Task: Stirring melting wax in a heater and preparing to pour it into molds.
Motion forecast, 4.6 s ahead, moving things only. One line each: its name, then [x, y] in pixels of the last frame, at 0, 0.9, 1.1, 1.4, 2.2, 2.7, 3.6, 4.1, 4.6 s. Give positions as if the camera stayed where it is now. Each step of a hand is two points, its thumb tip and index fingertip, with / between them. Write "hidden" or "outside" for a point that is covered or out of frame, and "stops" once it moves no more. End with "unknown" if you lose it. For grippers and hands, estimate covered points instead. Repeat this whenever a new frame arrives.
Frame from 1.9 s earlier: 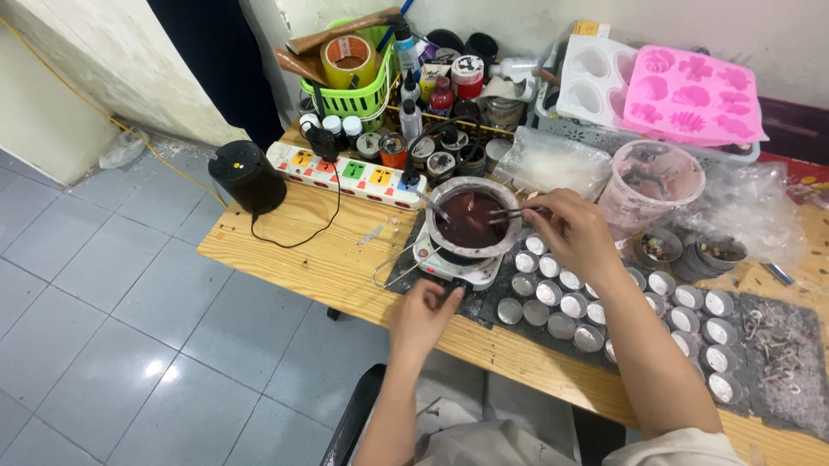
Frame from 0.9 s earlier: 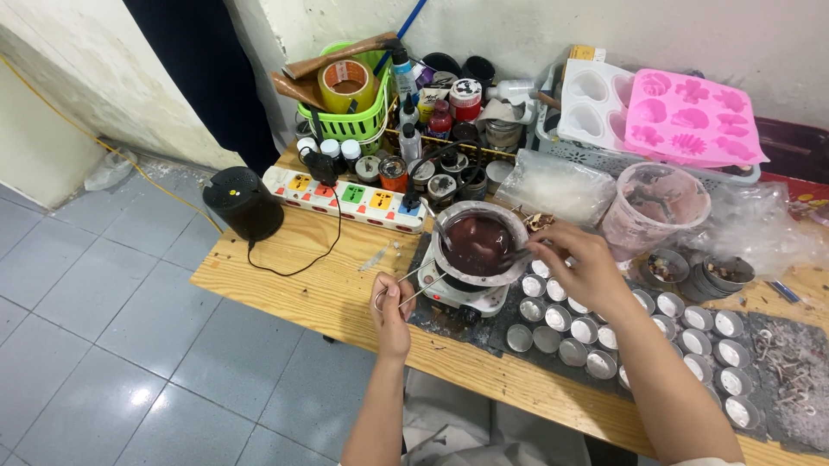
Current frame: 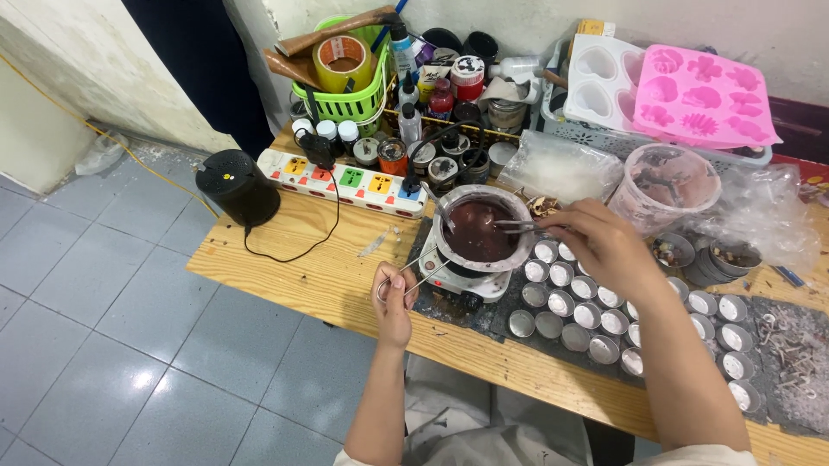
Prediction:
metal tweezers: [521, 225] [533, 226] [532, 223] [536, 230] [551, 234] [547, 253] [529, 233] hidden hidden
left hand: [399, 274]/[399, 288] [417, 268]/[414, 274] [406, 256]/[411, 272] [410, 259]/[409, 280] [422, 261]/[414, 285] [424, 262]/[414, 289] [428, 265]/[417, 290] [414, 263]/[417, 285] [405, 261]/[415, 279]
right hand: [554, 234]/[545, 220] [586, 235]/[570, 218] [577, 234]/[561, 219] [573, 245]/[565, 226] [593, 253]/[581, 230] [590, 281]/[577, 262] [543, 238]/[543, 225] [486, 208]/[486, 177] [433, 200]/[444, 190]

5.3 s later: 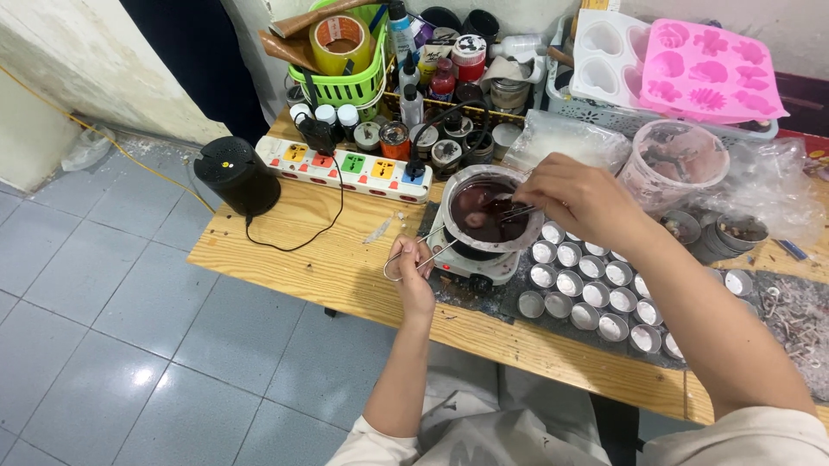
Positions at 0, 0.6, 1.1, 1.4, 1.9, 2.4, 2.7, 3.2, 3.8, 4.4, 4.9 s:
metal tweezers: [518, 212] [518, 212] [518, 212] [518, 212] [518, 212] [518, 212] [518, 212] [518, 212] [518, 212] [552, 212] [583, 213]
metal spoon: [508, 197] [528, 193] [541, 186] stops
right hand: [528, 197]/[523, 190] [540, 177]/[540, 175] [506, 293]/[476, 273] [499, 310]/[467, 284] [491, 307]/[480, 291] [497, 305]/[476, 281] [496, 305]/[464, 280] [496, 288]/[508, 280] [578, 196]/[579, 199] [595, 213]/[598, 199] [635, 217]/[631, 200]

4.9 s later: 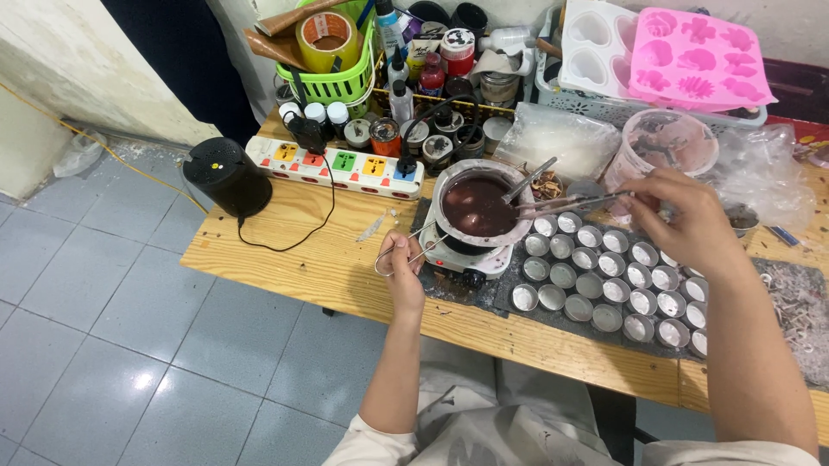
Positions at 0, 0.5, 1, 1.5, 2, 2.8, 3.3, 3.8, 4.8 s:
metal tweezers: [570, 203] [565, 207] [614, 225] [598, 262] [585, 245] [585, 245] [585, 245] [585, 245] hidden
metal spoon: [530, 180] [530, 180] [530, 180] [530, 180] [530, 180] [505, 192] [507, 194] [502, 188] [505, 194]
left hand: [401, 237]/[406, 256] [402, 237]/[406, 258] [401, 238]/[406, 259] [402, 239]/[405, 257] [400, 239]/[404, 259] [398, 235]/[402, 258] [391, 234]/[398, 254] [353, 241]/[392, 228] [437, 249]/[408, 243]
right hand: [625, 206]/[620, 189] [617, 209]/[616, 197] [652, 252]/[657, 245] [620, 288]/[625, 286] [616, 224]/[620, 202] [520, 192]/[514, 186] [523, 189]/[516, 188] [526, 193]/[516, 185] [524, 204]/[519, 194]

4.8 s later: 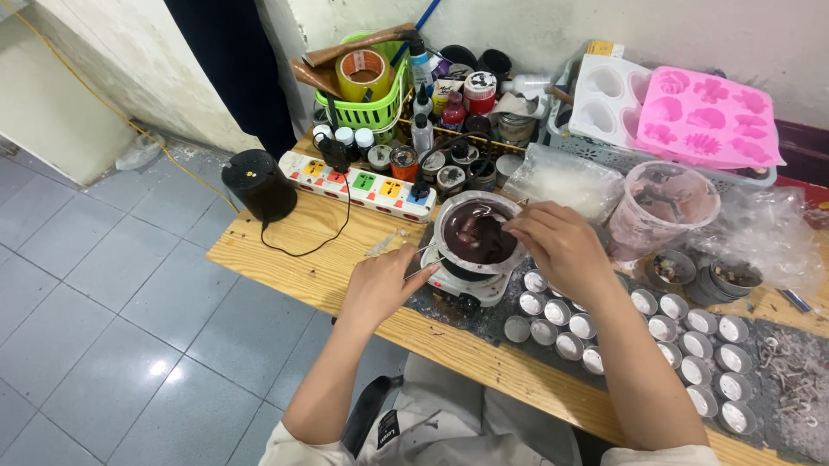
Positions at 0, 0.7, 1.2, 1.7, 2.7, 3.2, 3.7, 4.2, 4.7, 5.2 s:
metal spoon: [500, 225] [497, 226] [505, 223] [502, 225] [491, 227] [497, 219] [505, 224] [498, 236] [491, 227] [518, 213]
left hand: [435, 268]/[410, 260] [437, 267]/[418, 245] [436, 266]/[422, 242] stops
right hand: [516, 236]/[512, 227] [514, 233]/[508, 225] [522, 228]/[518, 221] [522, 233]/[517, 227] [513, 233]/[506, 230] [514, 228]/[510, 222] [522, 228]/[518, 221] [519, 234]/[514, 234] [508, 234]/[502, 231] [540, 224]/[535, 220]

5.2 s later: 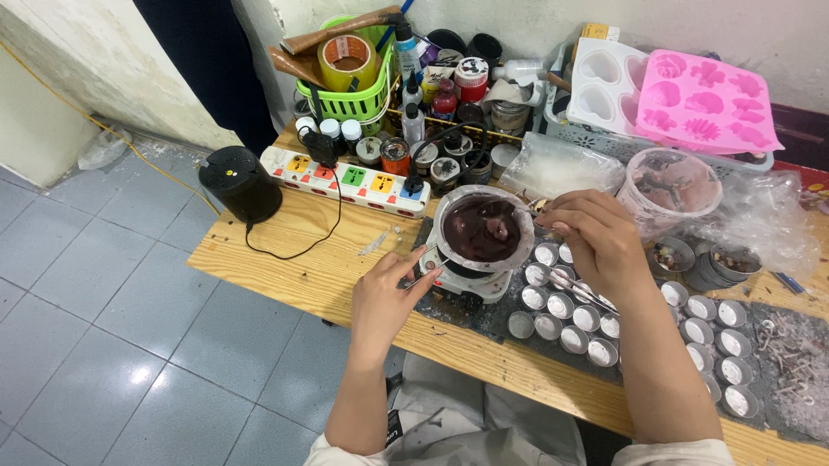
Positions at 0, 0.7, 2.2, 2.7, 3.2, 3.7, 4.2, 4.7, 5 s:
metal spoon: [523, 210] [512, 223] [521, 210] [533, 197] [529, 210] [533, 211] [521, 209] [501, 220] [505, 214]
right hand: [550, 222]/[545, 219] [535, 206]/[520, 217] [565, 183]/[551, 193] [592, 173]/[575, 182] [557, 208]/[547, 200] [583, 218]/[575, 208] [565, 202]/[553, 202] [511, 198]/[509, 201] [515, 209]/[511, 203]

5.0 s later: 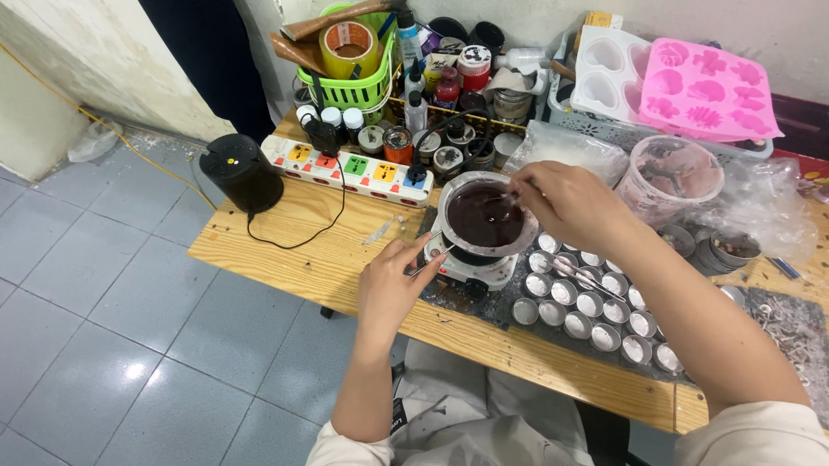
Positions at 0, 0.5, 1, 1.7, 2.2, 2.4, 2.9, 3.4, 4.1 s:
metal spoon: [509, 198] [494, 199] [484, 209] [501, 198] [515, 197] [517, 205] [504, 192] [514, 193] [512, 194]
right hand: [518, 193]/[515, 187] [488, 166]/[497, 168] [476, 197]/[470, 190] [534, 194]/[499, 191] [547, 204]/[531, 190] [544, 211]/[535, 198] [535, 193]/[523, 182] [568, 208]/[533, 189] [525, 177]/[516, 185]

